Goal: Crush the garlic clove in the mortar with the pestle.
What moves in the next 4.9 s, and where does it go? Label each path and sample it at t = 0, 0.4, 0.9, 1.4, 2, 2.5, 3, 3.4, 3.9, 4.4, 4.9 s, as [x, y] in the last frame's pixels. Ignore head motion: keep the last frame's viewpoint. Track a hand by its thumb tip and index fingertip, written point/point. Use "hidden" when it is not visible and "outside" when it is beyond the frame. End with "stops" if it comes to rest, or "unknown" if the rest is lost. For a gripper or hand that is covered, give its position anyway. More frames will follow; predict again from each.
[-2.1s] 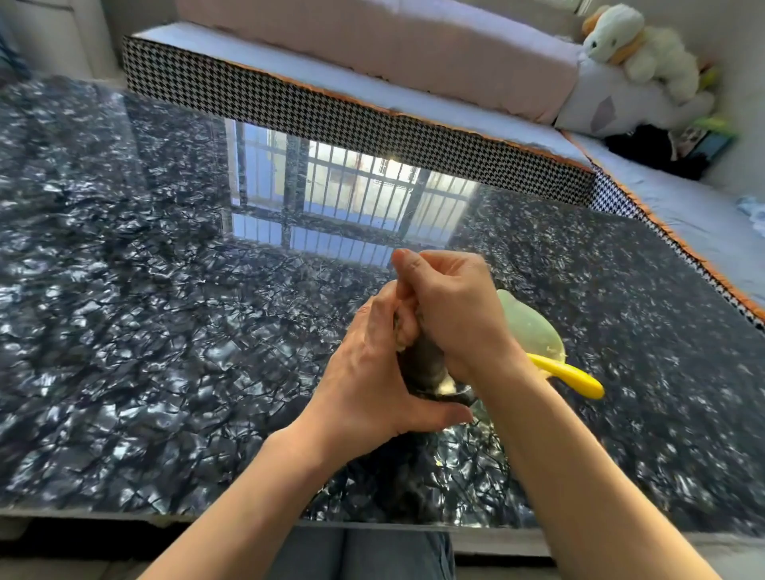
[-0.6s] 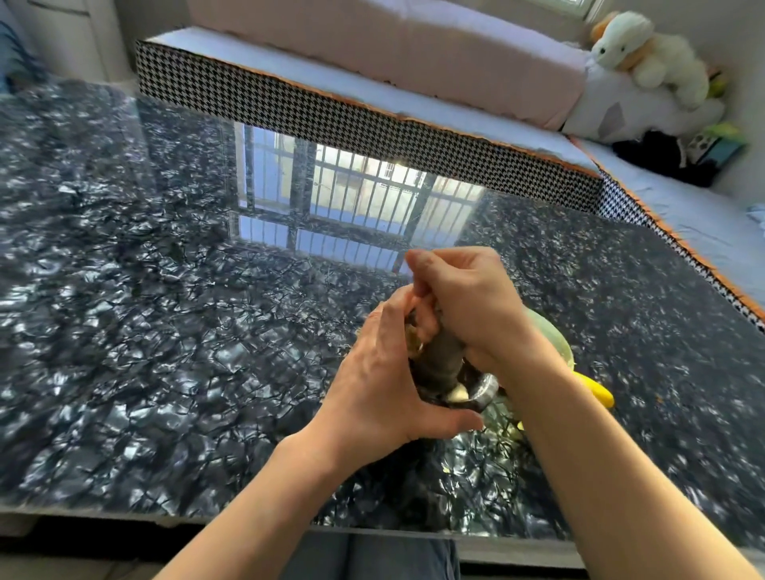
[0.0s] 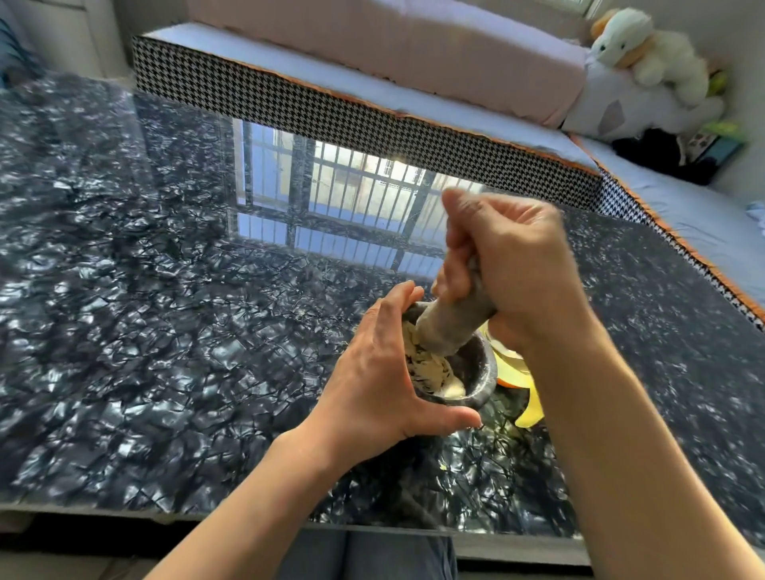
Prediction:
gray stone pestle: [455, 316] [451, 332] [470, 315] [467, 311] [436, 355] [439, 338] [447, 345] [444, 357] [442, 362] [447, 357] [448, 355]
right hand: [441, 194]/[451, 248] [438, 216]/[446, 266] [469, 191]/[474, 244] [455, 194]/[463, 250] [408, 249]/[419, 304] [406, 235]/[416, 280] [417, 239]/[428, 287] [409, 255]/[420, 304] [411, 259]/[416, 314] [421, 252]/[425, 301] [424, 245]/[432, 297]

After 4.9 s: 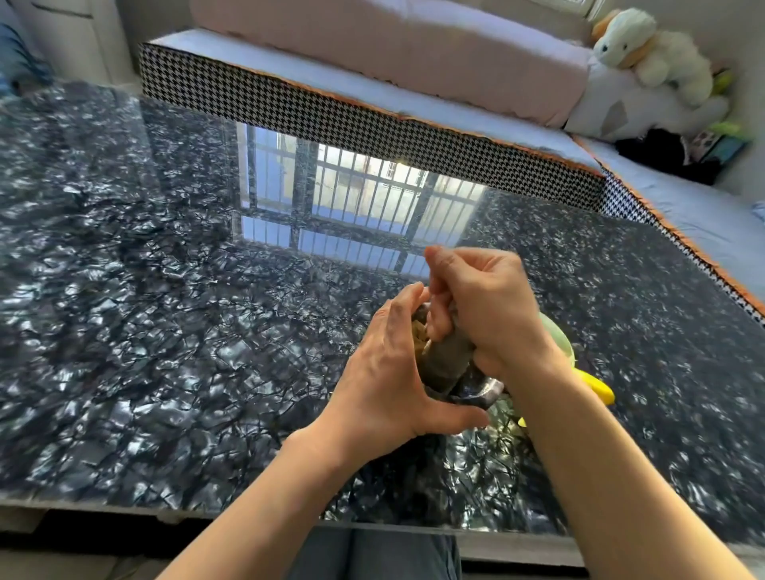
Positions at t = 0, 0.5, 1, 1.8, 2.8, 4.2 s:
gray stone pestle: [451, 353] [455, 345] [469, 319] [459, 344] stops
right hand: [426, 245]/[434, 296] [429, 233]/[438, 279] [458, 200]/[463, 249] [449, 238]/[453, 283] [437, 235]/[444, 285] [439, 239]/[443, 288]

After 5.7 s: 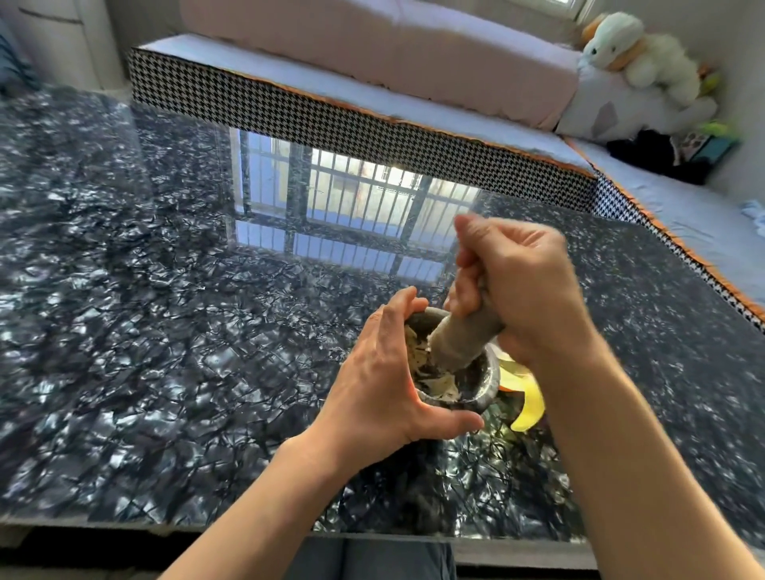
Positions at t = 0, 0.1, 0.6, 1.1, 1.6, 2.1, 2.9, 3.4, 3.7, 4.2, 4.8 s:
gray stone pestle: [466, 332] [473, 331] [459, 343] [441, 358] [436, 356] [437, 356] [445, 346] [440, 365] [480, 316] [480, 318] [430, 356]
left hand: [489, 430]/[423, 281] [490, 429]/[425, 282] [492, 431]/[424, 283] [492, 429]/[428, 279] [473, 431]/[431, 279] [478, 434]/[440, 279] [476, 433]/[427, 278] [477, 431]/[429, 280] [479, 431]/[431, 280] [479, 430]/[427, 279] [477, 431]/[426, 275]
right hand: [454, 214]/[461, 262] [449, 217]/[458, 270] [439, 231]/[449, 280] [440, 240]/[440, 292] [420, 250]/[424, 303] [413, 253]/[418, 303] [439, 232]/[447, 281] [423, 247]/[431, 297] [472, 191]/[486, 242] [475, 197]/[486, 249] [430, 239]/[425, 297]

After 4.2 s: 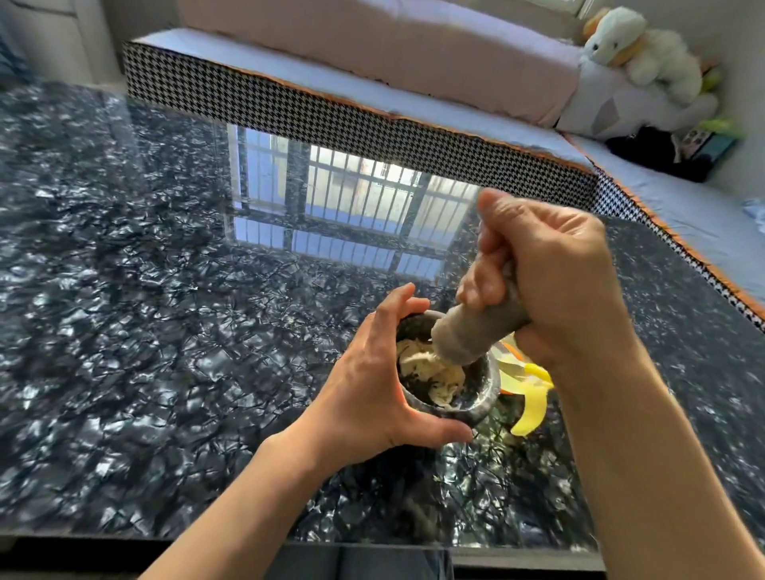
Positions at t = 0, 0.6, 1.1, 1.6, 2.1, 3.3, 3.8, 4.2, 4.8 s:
gray stone pestle: [479, 323] [428, 361] [427, 359] [423, 362] [428, 352] [466, 312] [444, 337] [468, 318] [433, 363]
right hand: [475, 197]/[487, 251] [428, 240]/[422, 300] [415, 247]/[412, 306] [399, 252]/[399, 312] [416, 247]/[420, 293] [456, 202]/[462, 251] [440, 222]/[442, 277] [462, 203]/[463, 259] [407, 257]/[409, 308]

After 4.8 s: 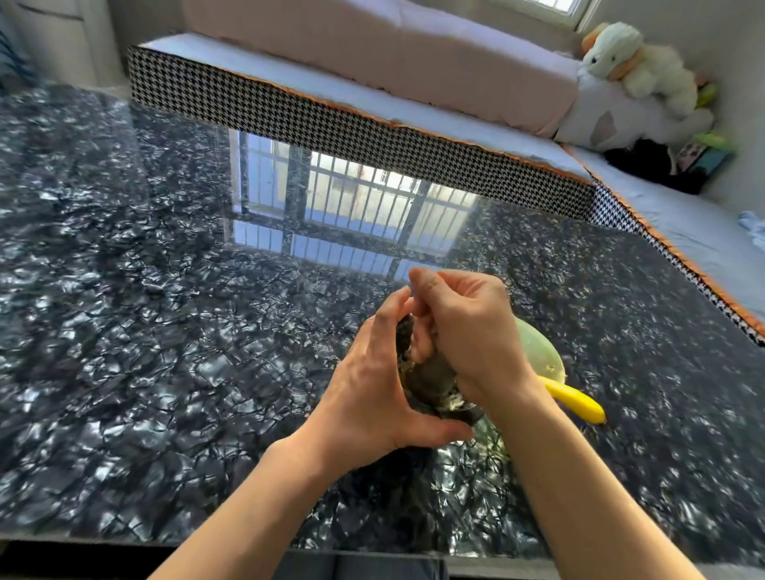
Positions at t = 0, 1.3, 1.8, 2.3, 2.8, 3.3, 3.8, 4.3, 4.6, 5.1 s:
gray stone pestle: [433, 371] [468, 357] [427, 371] [425, 364] [421, 364] [435, 358] [452, 335] [458, 327] [430, 357] [449, 330]
left hand: [478, 436]/[418, 282] [476, 452]/[413, 281] [477, 457]/[401, 275] [472, 454]/[395, 272] [471, 448]/[387, 270] [475, 454]/[390, 272] [475, 454]/[393, 276] [475, 454]/[400, 277] [472, 450]/[396, 274] [470, 444]/[393, 274]
right hand: [408, 266]/[410, 316] [436, 239]/[455, 286] [424, 261]/[432, 310] [410, 257]/[412, 308] [406, 257]/[410, 305] [432, 241]/[441, 288] [443, 209]/[448, 261] [460, 208]/[462, 262] [428, 242]/[429, 290] [456, 210]/[458, 258]

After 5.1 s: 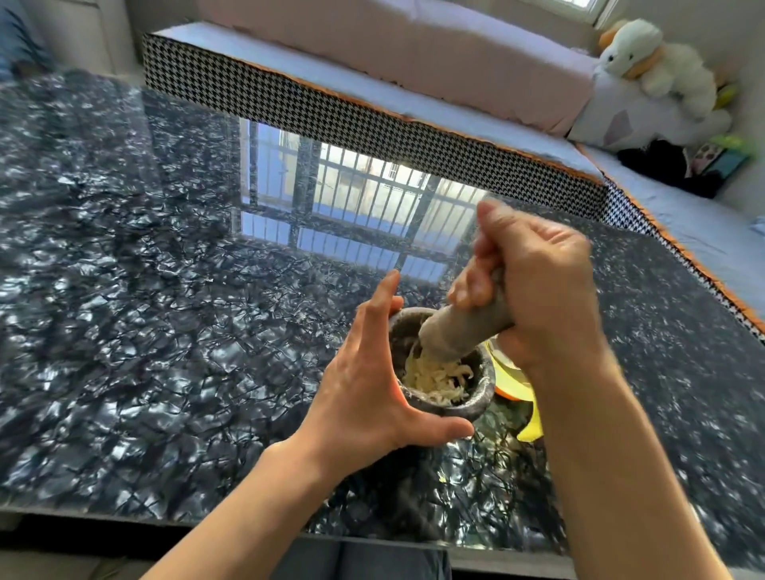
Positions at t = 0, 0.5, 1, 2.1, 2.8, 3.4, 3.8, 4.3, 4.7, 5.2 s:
gray stone pestle: [466, 324] [471, 312] [456, 320] [432, 354] [440, 333] [433, 353] [440, 354] [448, 348] [443, 346] [452, 333]
left hand: [484, 438]/[410, 267] [483, 439]/[411, 266] [480, 439]/[411, 265] [481, 433]/[412, 267] [478, 430]/[406, 271] [480, 428]/[406, 268] [481, 427]/[409, 269] [473, 425]/[426, 267] stops
right hand: [477, 203]/[479, 251] [475, 191]/[478, 244] [452, 204]/[454, 260] [420, 254]/[433, 303] [441, 223]/[448, 279] [415, 254]/[423, 300] [419, 260]/[433, 299] [446, 244]/[463, 285] [435, 250]/[456, 291] [448, 225]/[469, 271]

